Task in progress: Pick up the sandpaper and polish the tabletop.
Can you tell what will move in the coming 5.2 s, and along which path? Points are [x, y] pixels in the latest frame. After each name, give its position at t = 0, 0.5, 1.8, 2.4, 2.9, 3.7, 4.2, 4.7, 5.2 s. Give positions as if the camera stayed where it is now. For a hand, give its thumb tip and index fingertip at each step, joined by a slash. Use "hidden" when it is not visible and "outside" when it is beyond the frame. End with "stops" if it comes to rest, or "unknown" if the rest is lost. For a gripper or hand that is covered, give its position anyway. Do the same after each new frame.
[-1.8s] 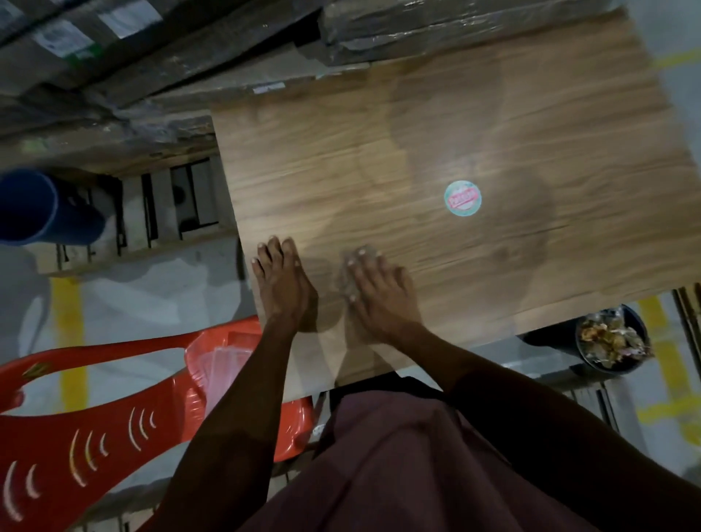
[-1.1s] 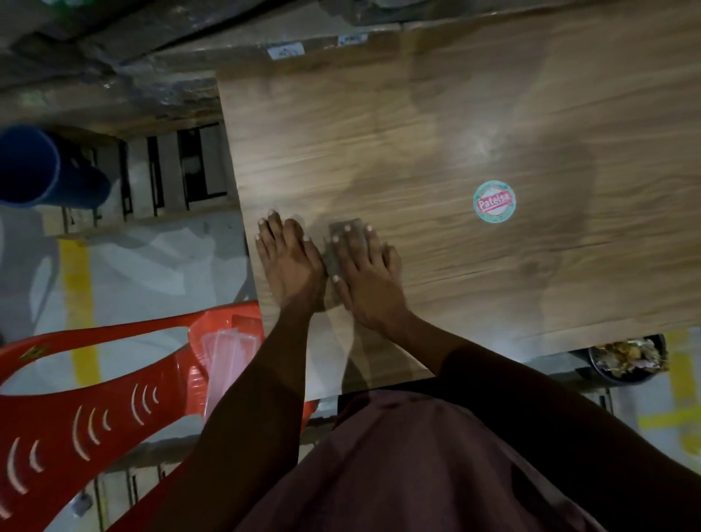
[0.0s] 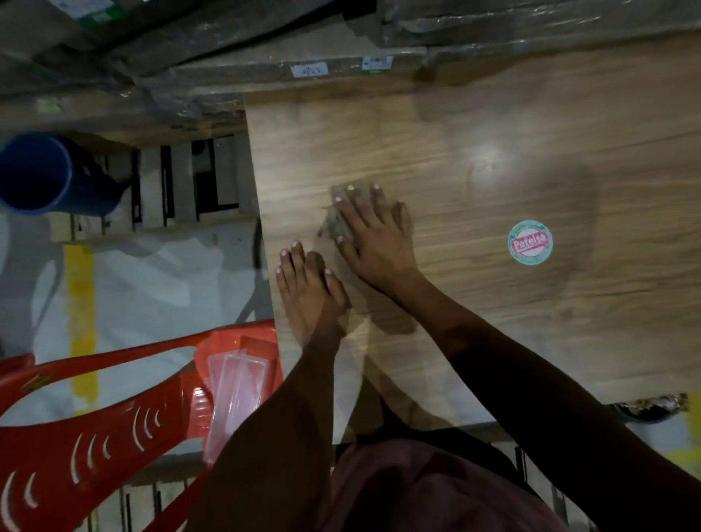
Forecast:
folded grey-brown sandpaper: [352, 210] [340, 182] [329, 113] [393, 100] [394, 100] [448, 89] [440, 115] [437, 147] [472, 165]
left hand: [325, 274]/[315, 257] [323, 271]/[312, 254] [323, 271]/[311, 254] [324, 270]/[308, 249] [380, 208]/[357, 187] [391, 208]/[366, 187] stops
right hand: [345, 237]/[348, 200] [332, 208]/[336, 173] [323, 140]/[329, 107] [380, 127]/[399, 98] [380, 130]/[396, 101] [431, 117]/[445, 87] [426, 141]/[435, 110] [432, 172]/[442, 140] [461, 193]/[477, 160]

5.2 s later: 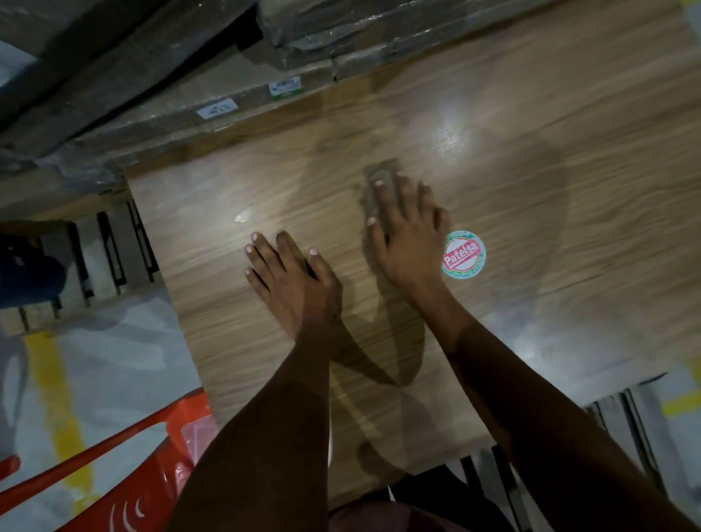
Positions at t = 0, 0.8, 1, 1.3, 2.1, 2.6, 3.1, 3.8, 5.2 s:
folded grey-brown sandpaper: [382, 190] [379, 256] [440, 249] [414, 299] [413, 391] [453, 430] [509, 412] [498, 408] [520, 306]
left hand: [309, 254]/[278, 236] [308, 256]/[277, 238] [308, 253]/[277, 235] [307, 270]/[286, 245] [319, 428]/[314, 381] [318, 438]/[311, 399] [331, 439]/[309, 399] [451, 443]/[412, 405] [407, 358]/[367, 326]
right hand: [377, 221]/[387, 183] [376, 296]/[382, 254] [421, 276]/[443, 243] [414, 334]/[417, 296] [399, 425]/[412, 382] [436, 457]/[454, 417] [484, 440]/[508, 397] [499, 448]/[492, 393] [515, 338]/[520, 296]

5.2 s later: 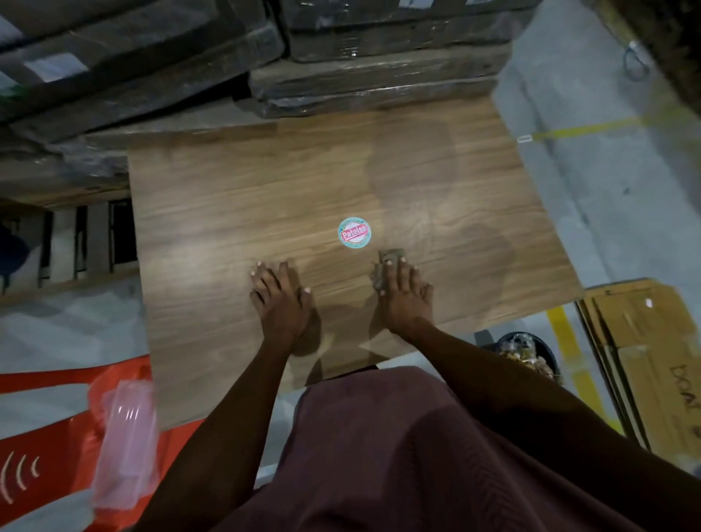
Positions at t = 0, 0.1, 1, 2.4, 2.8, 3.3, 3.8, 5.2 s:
folded grey-brown sandpaper: [390, 269] [394, 265] [354, 232] [322, 164] [338, 139] [341, 131] [338, 124] [353, 154]
left hand: [306, 294]/[282, 272] [310, 284]/[288, 260] [321, 230]/[307, 212] stops
right hand: [385, 291]/[391, 263] [387, 288]/[394, 259] [352, 260]/[352, 229] [318, 184]/[321, 163] [331, 153]/[341, 135] [332, 141]/[339, 126] [332, 142]/[337, 125] [351, 175]/[355, 153]

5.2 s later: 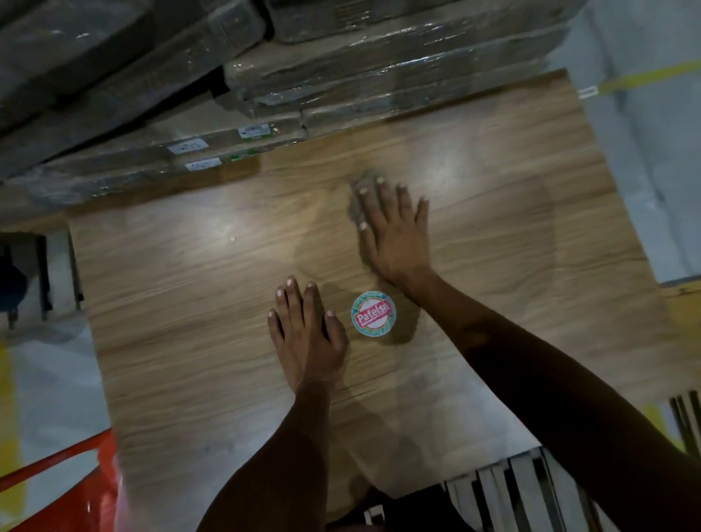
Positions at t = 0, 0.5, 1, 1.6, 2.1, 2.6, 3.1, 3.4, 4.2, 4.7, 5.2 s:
folded grey-brown sandpaper: [368, 195] [384, 236] [405, 286] [468, 281] [483, 350] [507, 366] [515, 396] [456, 449] [587, 414] [577, 376] [534, 349]
left hand: [326, 316]/[306, 288] [326, 318]/[305, 288] [326, 317]/[306, 289] [361, 409]/[344, 370] [359, 444]/[340, 388] [370, 458]/[347, 420] [372, 464]/[350, 430] [385, 466]/[357, 434] [408, 461]/[394, 413] [445, 428]/[399, 407] [426, 438]/[386, 406]
right hand: [366, 227]/[370, 192] [382, 270]/[388, 233] [404, 321]/[404, 282] [445, 306]/[467, 275] [462, 374]/[483, 340] [495, 396]/[505, 356] [508, 430]/[513, 386] [470, 487]/[452, 442] [561, 437]/[585, 401] [567, 412]/[573, 364] [536, 383]/[532, 339]

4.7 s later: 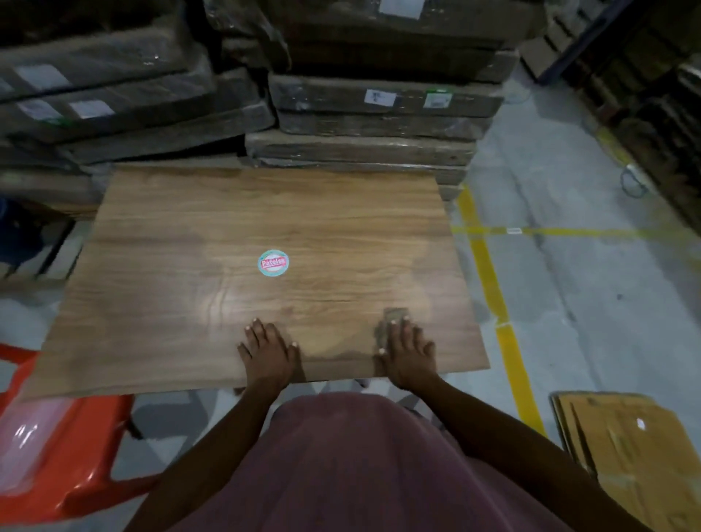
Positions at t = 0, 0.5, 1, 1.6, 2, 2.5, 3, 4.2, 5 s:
folded grey-brown sandpaper: [393, 327] [370, 306] [352, 297] [377, 259] [362, 242] [373, 223] [350, 193] [405, 184] [407, 219]
left hand: [293, 344]/[267, 326] [273, 335]/[259, 325] [275, 321]/[269, 314] [298, 278]/[288, 270] [309, 263]/[307, 255] [309, 256]/[307, 252] stops
right hand: [380, 349]/[395, 323] [364, 326]/[373, 304] [350, 317]/[358, 295] [369, 272]/[379, 258] [357, 259]/[366, 239] [359, 233]/[375, 220] [340, 204]/[351, 191] [394, 195]/[408, 184] [397, 230]/[412, 218]

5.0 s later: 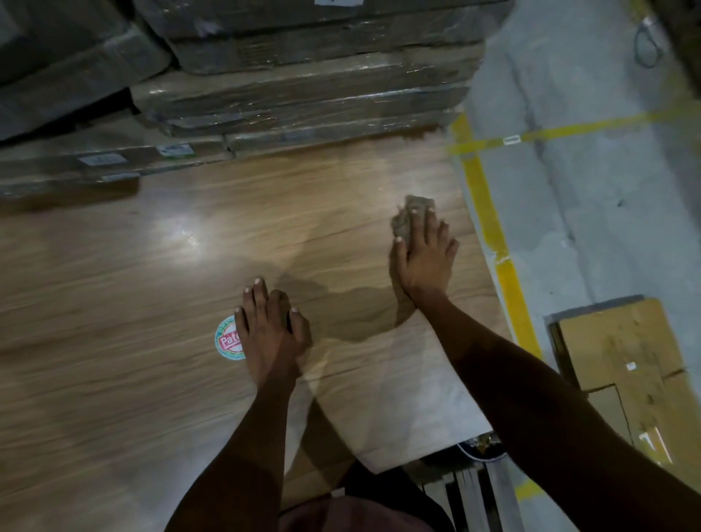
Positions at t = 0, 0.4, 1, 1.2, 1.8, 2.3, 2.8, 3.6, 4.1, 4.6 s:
folded grey-brown sandpaper: [415, 219] [446, 277] [415, 352] [442, 374] [440, 422] [504, 417] [491, 416] [491, 374] [455, 334] [444, 293]
left hand: [292, 314]/[279, 298] [291, 316]/[278, 298] [282, 350]/[272, 320] [284, 369]/[271, 337] [281, 425]/[271, 381] [312, 443]/[280, 413] [405, 455]/[364, 410] [379, 437]/[386, 411] [395, 393]/[385, 378] [404, 322]/[380, 302]
right hand: [402, 240]/[420, 215] [425, 295]/[450, 274] [416, 385]/[422, 347] [426, 400]/[447, 367] [431, 450]/[448, 413] [489, 440]/[506, 405] [483, 455]/[486, 395] [474, 400]/[490, 366] [460, 362]/[461, 324] [452, 325]/[446, 285]

